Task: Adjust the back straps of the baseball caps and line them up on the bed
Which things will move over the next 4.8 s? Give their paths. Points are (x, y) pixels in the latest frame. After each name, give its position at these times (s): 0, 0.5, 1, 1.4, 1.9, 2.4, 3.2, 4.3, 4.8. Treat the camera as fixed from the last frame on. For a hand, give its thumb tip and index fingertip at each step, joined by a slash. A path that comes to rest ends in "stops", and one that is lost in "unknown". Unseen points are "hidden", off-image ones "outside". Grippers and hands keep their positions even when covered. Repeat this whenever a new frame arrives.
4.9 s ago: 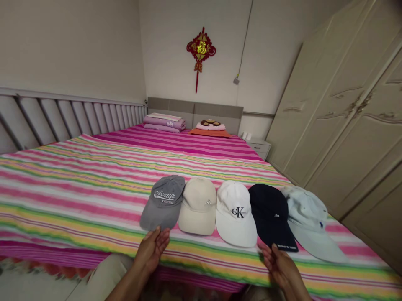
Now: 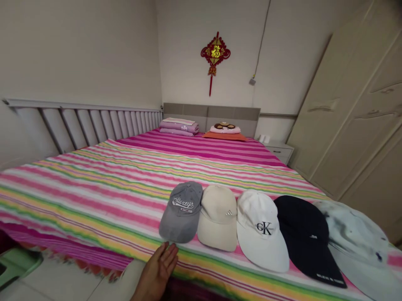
gray cap with Always lettering: (182, 211) (181, 218) (220, 275) (225, 298) outside outside outside outside outside

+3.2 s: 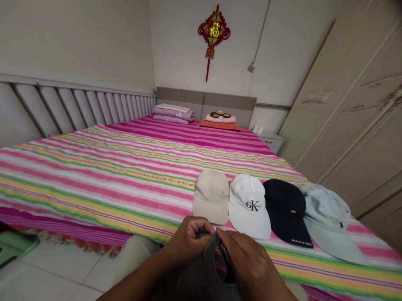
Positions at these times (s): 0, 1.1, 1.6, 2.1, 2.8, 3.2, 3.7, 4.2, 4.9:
gray cap with Always lettering: (207, 274) (219, 269) (210, 260) (209, 242) (153, 166) (155, 188) (149, 188) stops
beige cap: (211, 195) (211, 195) (211, 195) (211, 195) (211, 195) (211, 195) (204, 190) (186, 250) (198, 298)
left hand: (217, 238)/(214, 241) (196, 220)/(197, 223) (196, 215)/(201, 212) (174, 263)/(183, 249) (133, 181)/(135, 168) (136, 201)/(136, 199) (147, 196)/(146, 194) (180, 216)/(188, 199) (204, 235)/(206, 228)
right hand: (230, 249)/(217, 232) (244, 221)/(248, 232) (227, 256)/(218, 239) (238, 204)/(232, 206) (222, 218)/(226, 219) (221, 220)/(226, 219) (219, 217)/(224, 214) unknown

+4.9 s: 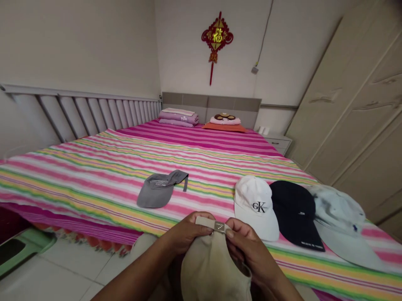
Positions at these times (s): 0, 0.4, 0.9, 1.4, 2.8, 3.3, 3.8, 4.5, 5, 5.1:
beige cap: (212, 269) (210, 274) (209, 264) (199, 253) (158, 187) stops
white CK cap: (256, 206) (256, 206) (256, 206) (256, 206) (256, 206) (246, 200) (214, 244) (215, 262) (215, 259) (215, 257)
left hand: (212, 231)/(213, 226) (222, 241)/(219, 240) (197, 213)/(193, 217) (185, 222)/(190, 225) (141, 192)/(140, 192) (183, 206)/(183, 204) (201, 203)/(204, 202) (217, 229)/(217, 227) (207, 214)/(206, 220) (202, 210)/(202, 216)
right hand: (227, 228)/(231, 240) (225, 239)/(232, 249) (250, 214)/(244, 217) (235, 227)/(235, 228) (269, 241)/(270, 238) (254, 230)/(258, 224) (248, 271)/(238, 253) (229, 229)/(236, 243) (247, 211)/(251, 227) (254, 207)/(254, 221)

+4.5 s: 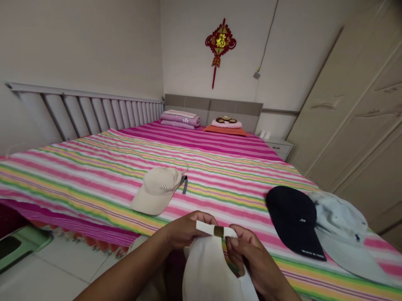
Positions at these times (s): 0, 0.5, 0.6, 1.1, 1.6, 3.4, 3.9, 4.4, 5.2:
white CK cap: (214, 269) (213, 265) (213, 262) (194, 264) (220, 247) (156, 180) stops
dark navy cap: (294, 220) (294, 220) (294, 220) (294, 220) (294, 220) (294, 220) (266, 203) (223, 256) (226, 286)
left hand: (216, 234)/(216, 232) (206, 218)/(205, 224) (201, 214)/(201, 220) (206, 213)/(201, 219) unknown
right hand: (228, 235)/(235, 249) (246, 216)/(250, 234) (254, 212)/(253, 226) (232, 261)/(220, 253) (240, 212)/(242, 205) (305, 259)/(318, 262) (276, 239)/(281, 236) (249, 254)/(247, 258) (233, 241)/(234, 252)

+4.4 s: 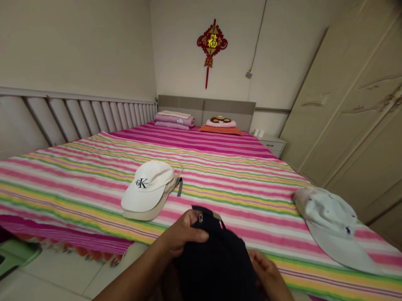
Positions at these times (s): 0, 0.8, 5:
dark navy cap: (217, 261) (218, 296) (146, 186)
pale blue cap: (331, 224) (331, 224) (228, 235)
left hand: (206, 238)/(213, 219) (220, 253)/(219, 251) (200, 206)/(202, 200)
right hand: (244, 256)/(242, 260) (226, 245)/(227, 257) unknown

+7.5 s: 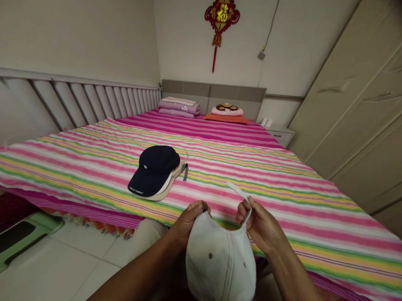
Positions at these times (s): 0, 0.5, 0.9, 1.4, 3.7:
pale blue cap: (220, 258) (220, 249) (228, 231) (184, 196) (152, 171)
left hand: (202, 205)/(205, 214) (206, 208)/(210, 213) (194, 250)/(200, 244) (151, 198)/(155, 183) (139, 171)/(144, 173)
right hand: (248, 197)/(247, 209) (232, 215)/(231, 205) (250, 189)/(255, 187) (247, 203)/(251, 204) (168, 176)/(167, 179)

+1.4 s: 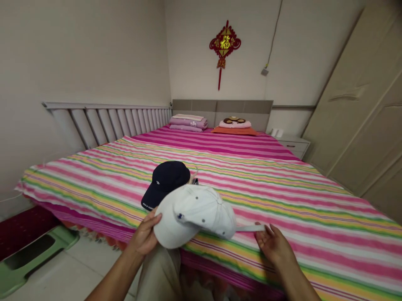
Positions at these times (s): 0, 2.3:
pale blue cap: (196, 214) (165, 186)
left hand: (165, 215)/(168, 199) (153, 186)/(158, 188)
right hand: (264, 224)/(269, 225) (180, 191)/(179, 194)

